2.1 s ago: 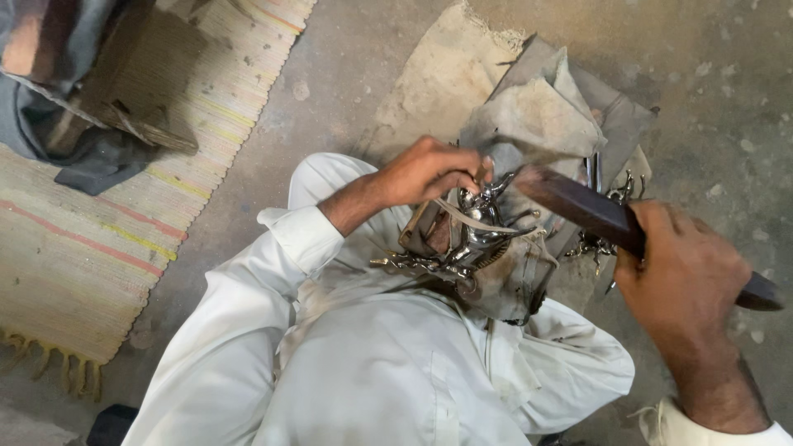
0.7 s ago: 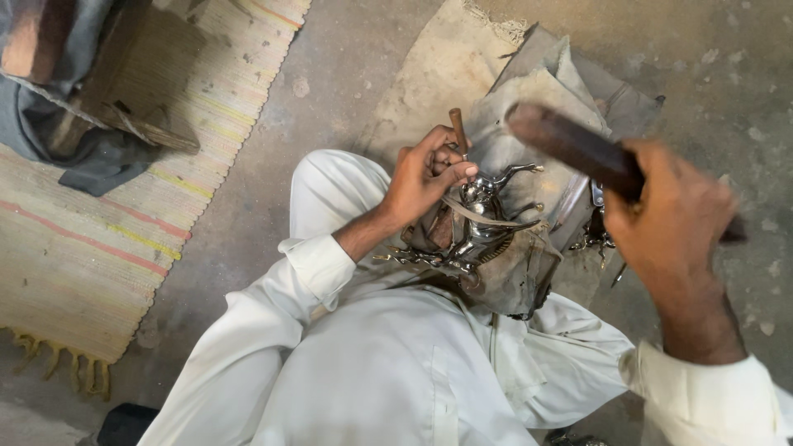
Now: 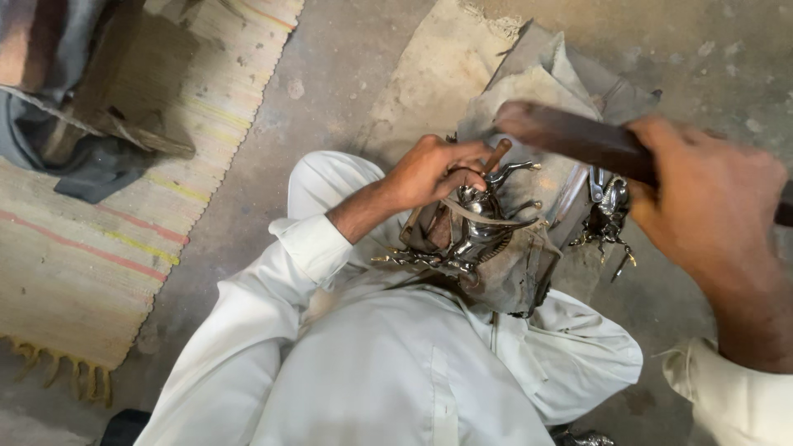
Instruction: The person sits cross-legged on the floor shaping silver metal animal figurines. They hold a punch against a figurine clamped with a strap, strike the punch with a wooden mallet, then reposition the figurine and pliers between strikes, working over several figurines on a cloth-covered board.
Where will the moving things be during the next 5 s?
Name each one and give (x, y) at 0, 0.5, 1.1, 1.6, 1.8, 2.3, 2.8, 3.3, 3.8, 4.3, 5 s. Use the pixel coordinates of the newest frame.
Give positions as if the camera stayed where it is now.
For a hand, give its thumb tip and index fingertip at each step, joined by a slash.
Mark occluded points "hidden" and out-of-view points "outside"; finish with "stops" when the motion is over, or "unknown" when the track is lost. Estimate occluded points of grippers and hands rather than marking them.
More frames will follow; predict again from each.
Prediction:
dark wooden mallet stick: (638, 156) (659, 207) (615, 235) (617, 242) (618, 246) (595, 233) (626, 158) (719, 200) (631, 243) (689, 257) (674, 243)
small rusty metal punch: (491, 161) (491, 189) (502, 179) (510, 200) (511, 195) (474, 152) (481, 167) (492, 176) (506, 197) (509, 194) (518, 192)
left hand: (481, 179)/(493, 160) (471, 188)/(498, 183) (490, 194)/(496, 176) (478, 187)/(507, 190) (476, 188)/(505, 186) (479, 180)/(476, 156) (476, 187)/(475, 167) (474, 187)/(495, 167) (471, 198)/(503, 189) (483, 198)/(504, 189) (495, 201)/(522, 182)
right hand: (637, 179)/(642, 130) (633, 224)/(656, 196) (598, 254)/(620, 235) (616, 254)/(641, 231) (623, 261)/(641, 234) (587, 252)/(606, 225) (625, 176)/(636, 136) (664, 207)/(707, 180) (627, 254)/(638, 233) (627, 257)/(653, 253) (610, 252)/(635, 240)

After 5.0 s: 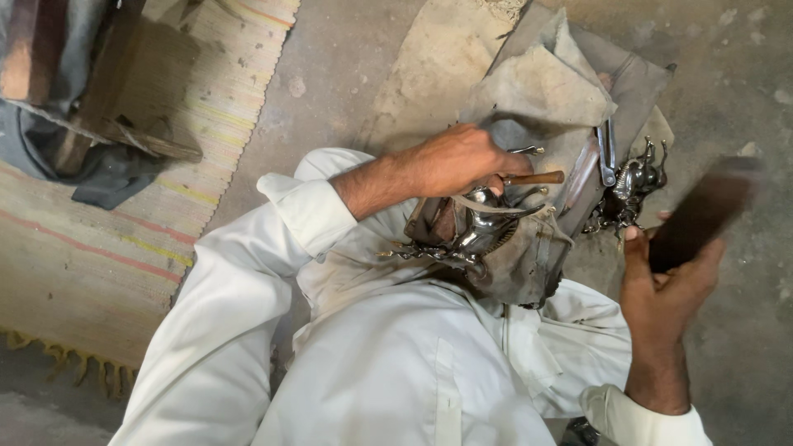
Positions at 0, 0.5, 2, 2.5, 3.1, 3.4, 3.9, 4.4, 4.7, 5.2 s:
dark wooden mallet stick: (694, 225) (612, 206) (597, 234) (611, 238) (628, 227) (642, 211) (621, 183) (643, 203) (622, 209) (637, 227)
small rusty metal punch: (527, 180) (473, 147) (513, 138) (523, 190) (521, 177) (494, 153) (469, 164) (486, 156) (524, 170) (527, 176)
left hand: (503, 190)/(530, 169) (477, 172)/(468, 149) (504, 166)/(507, 149) (498, 183)/(525, 178) (488, 175)/(516, 164) (490, 170)/(496, 149) (480, 182)/(476, 158) (489, 172)/(490, 153) (505, 186)/(521, 161) (501, 171)/(527, 161)
right hand: (625, 237)/(653, 224) (600, 211)/(626, 194) (591, 254)/(610, 234) (584, 239)/(609, 235) (621, 240)/(638, 207) (631, 231)/(643, 192) (632, 200)/(623, 162) (644, 230)/(655, 191) (604, 228)/(630, 209) (641, 242)/(655, 217)

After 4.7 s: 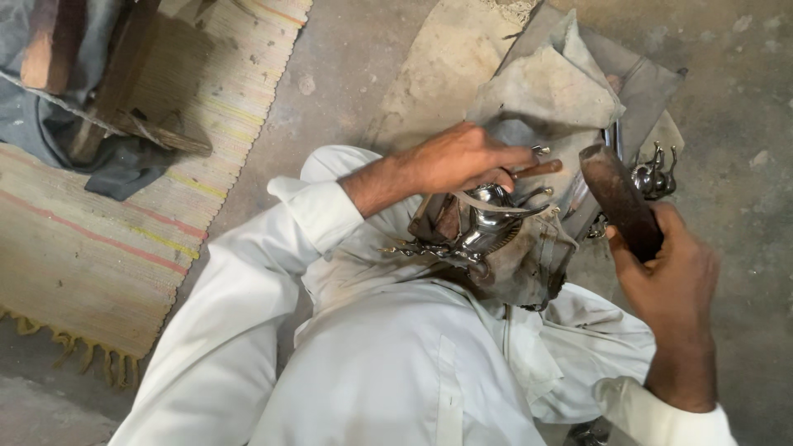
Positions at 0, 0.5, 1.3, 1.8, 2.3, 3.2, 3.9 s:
dark wooden mallet stick: (629, 213) (644, 231) (692, 178) (678, 147) (661, 163) (683, 127) (657, 124)
small rusty metal punch: (530, 171) (534, 178) (510, 161) (487, 150) (515, 151) (522, 136) (511, 136)
left hand: (511, 188)/(527, 162) (507, 172)/(534, 163) (489, 175)/(509, 153) (494, 173)/(476, 157) (507, 175)/(499, 152) (516, 167)/(515, 136) (510, 165)/(500, 138)
right hand: (610, 232)/(638, 214) (647, 248)/(662, 222) (654, 198)/(702, 169) (659, 163)/(669, 112) (665, 189)/(679, 147) (670, 149)/(696, 118) (664, 143)/(658, 98)

